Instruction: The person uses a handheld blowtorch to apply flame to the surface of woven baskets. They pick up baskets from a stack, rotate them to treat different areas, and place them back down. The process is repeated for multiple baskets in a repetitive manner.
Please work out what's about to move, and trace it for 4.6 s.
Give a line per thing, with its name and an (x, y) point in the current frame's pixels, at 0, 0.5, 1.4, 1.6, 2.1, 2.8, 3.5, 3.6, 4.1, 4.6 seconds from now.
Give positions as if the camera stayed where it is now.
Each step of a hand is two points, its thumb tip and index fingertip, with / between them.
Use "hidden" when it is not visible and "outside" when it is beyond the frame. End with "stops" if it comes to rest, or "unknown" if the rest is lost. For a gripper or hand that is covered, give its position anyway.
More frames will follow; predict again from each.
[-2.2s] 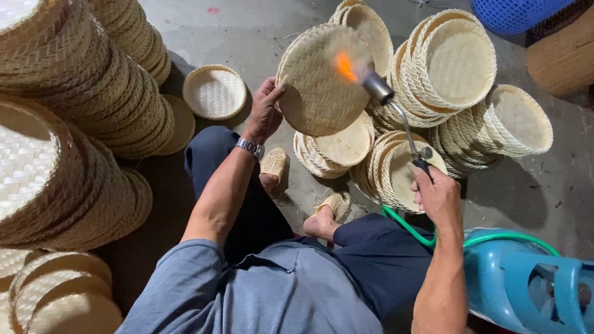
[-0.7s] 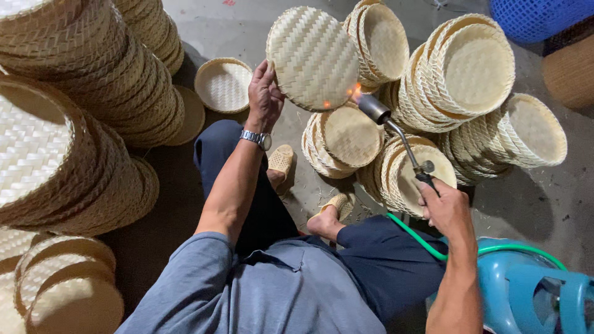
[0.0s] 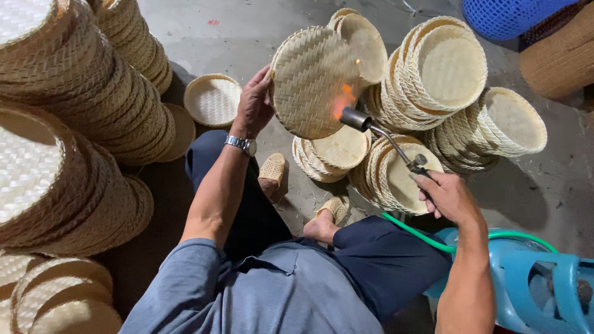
handheld gas blowtorch: (392, 142) (374, 124) (380, 114) (386, 105) (390, 113) (365, 119) (350, 155) (354, 160) (372, 169) (391, 159)
round woven bamboo basket: (314, 83) (312, 114) (270, 88) (239, 60) (212, 94) stops
left hand: (268, 77)/(276, 63) (293, 95)/(304, 90) (275, 68)/(278, 66) (254, 70)/(251, 70) (240, 136)/(233, 126) (308, 90)/(302, 77) (309, 88)/(304, 77) (308, 89)/(303, 79) (305, 89)/(301, 80) (303, 96)/(298, 85)
right hand: (418, 176)/(419, 194) (401, 160)/(406, 178) (400, 161)/(399, 171) (402, 154)/(402, 170) (404, 159)/(404, 170) (372, 136)/(381, 150) (370, 177)/(377, 179) (376, 183)/(382, 184) (397, 190)/(402, 189) (407, 177)/(418, 181)

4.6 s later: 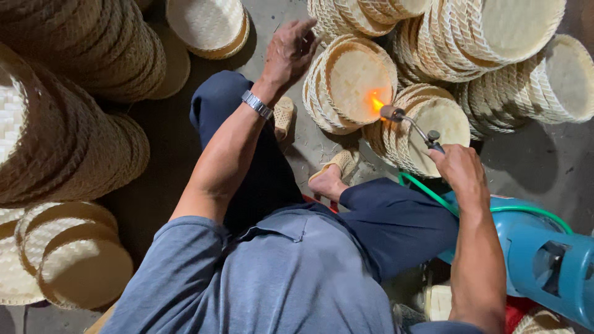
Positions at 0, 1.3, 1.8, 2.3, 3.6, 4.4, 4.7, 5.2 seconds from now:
handheld gas blowtorch: (415, 126) (450, 116) (431, 92) (400, 97) (408, 112) (449, 105) (441, 106) (451, 92)
round woven bamboo basket: (360, 82) (357, 60) (355, 45) (341, 23) outside outside (334, 11) (333, 34)
left hand: (320, 38)/(315, 21) (334, 66)/(331, 63) (304, 42)/(315, 31) (295, 29)/(310, 23) (244, 5)/outside outside outside outside/(287, 6)
right hand: (430, 151)/(441, 156) (459, 166)/(452, 180) (435, 149)/(429, 154) (412, 153)/(407, 147) (419, 166)/(415, 172) (456, 160)/(449, 178) (453, 160)/(448, 181) (459, 145)/(450, 165)

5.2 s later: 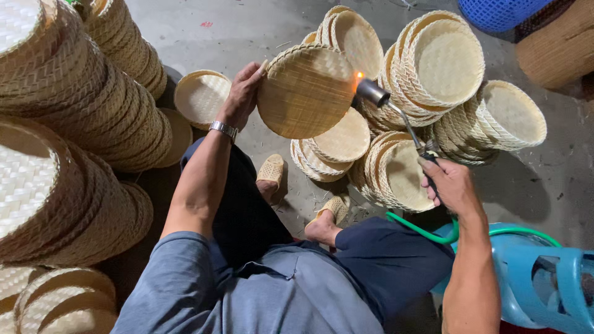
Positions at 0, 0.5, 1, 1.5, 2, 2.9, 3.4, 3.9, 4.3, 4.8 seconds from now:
handheld gas blowtorch: (406, 121) (393, 113) (379, 109) (366, 131) (375, 113) (366, 145) (361, 111) (343, 140) (358, 154) (385, 156)
round woven bamboo basket: (305, 91) (309, 100) (310, 98) (297, 71) (273, 61) (209, 97) stops
left hand: (263, 67)/(268, 76) (278, 78)/(280, 85) (281, 83)/(288, 88) (255, 69)/(263, 65) (258, 74)/(259, 72) (240, 89)/(226, 71) (305, 91)/(301, 74) (309, 87)/(305, 73) (313, 91)/(310, 75) (315, 101)/(313, 89)
right hand: (423, 161)/(422, 179) (414, 155)/(413, 172) (399, 152)/(397, 167) (382, 161)/(391, 177) (394, 159)/(393, 170) (388, 172)/(392, 184) (370, 129)/(379, 142) (359, 162)/(368, 165) (380, 178)/(388, 180) (399, 177)/(409, 179)

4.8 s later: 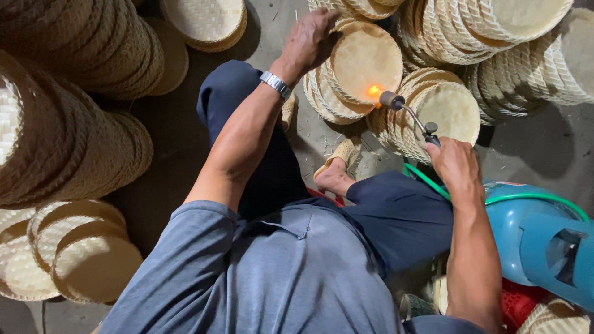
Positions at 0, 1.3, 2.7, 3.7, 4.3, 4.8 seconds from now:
handheld gas blowtorch: (413, 116) (416, 80) (446, 95) (415, 80) (380, 91) (392, 103)
round woven bamboo basket: (364, 63) (358, 78) (359, 21) (341, 14) (322, 8) outside
left hand: (340, 35)/(340, 17) (343, 106)/(338, 106) (294, 13)/(308, 16) (296, 18)/(310, 12) (294, 11)/(304, 6) outside
right hand: (426, 145)/(435, 147) (415, 104)/(426, 119) (439, 156)/(429, 163) (415, 139)/(406, 153) (398, 146)/(394, 158) (406, 156)/(401, 166)

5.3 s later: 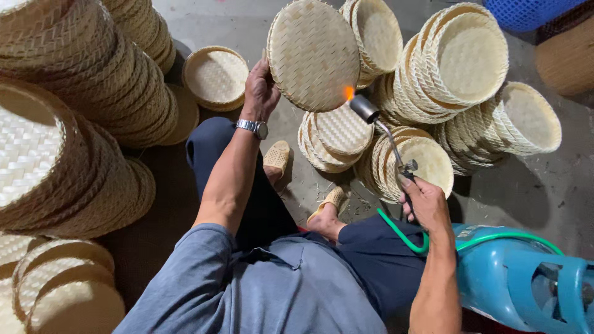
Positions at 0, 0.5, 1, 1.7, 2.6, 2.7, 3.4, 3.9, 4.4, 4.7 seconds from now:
handheld gas blowtorch: (389, 136) (374, 149) (376, 119) (361, 131) (385, 119) (384, 119) (377, 121) (350, 107) (385, 119) (390, 136)
round woven bamboo basket: (313, 56) (327, 80) (313, 106) (293, 95) (216, 65) (217, 72) stops
left hand: (265, 58)/(275, 51) (290, 66)/(299, 65) (305, 84)/(314, 82) (282, 69)/(296, 76) (234, 98)/(236, 75) (240, 118)/(241, 95) (308, 85)/(305, 65) (320, 84)/(314, 73) (321, 89)/(317, 75) (323, 93)/(321, 76)
right hand: (405, 180)/(400, 193) (400, 185)/(398, 197) (402, 162)/(406, 179) (382, 162)/(387, 177) (397, 164)/(395, 171) (397, 162)/(395, 169) (381, 137)/(391, 149) (360, 129)/(368, 139) (389, 136)/(398, 148) (393, 154)/(402, 170)

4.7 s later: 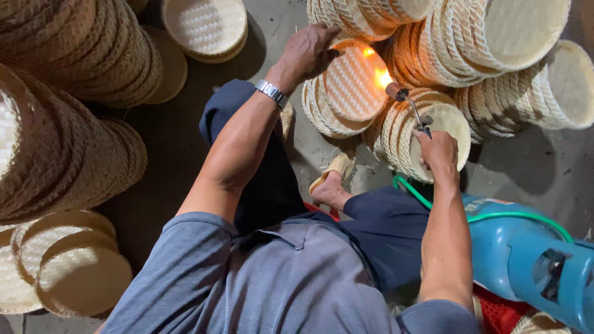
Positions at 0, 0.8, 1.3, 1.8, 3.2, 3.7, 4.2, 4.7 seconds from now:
handheld gas blowtorch: (414, 109) (378, 132) (358, 101) (365, 92) (395, 104) (381, 91) (379, 106) (449, 97)
round woven bamboo basket: (355, 81) (355, 81) (355, 81) (355, 81) (342, 79) (341, 79) (335, 80) (352, 48)
left hand: (339, 54)/(338, 30) (324, 54)/(321, 33) (313, 46)/(310, 27) (309, 101)/(309, 102) (321, 114)/(317, 109) (318, 127)/(320, 124) (317, 116)/(317, 109) (328, 69)/(330, 66)
right hand: (415, 131)/(421, 150) (398, 161)/(404, 171) (375, 131)/(383, 140) (383, 116)/(395, 127) (404, 127)/(417, 138) (385, 115)/(397, 128) (392, 132)/(400, 137) (445, 146)/(440, 154)

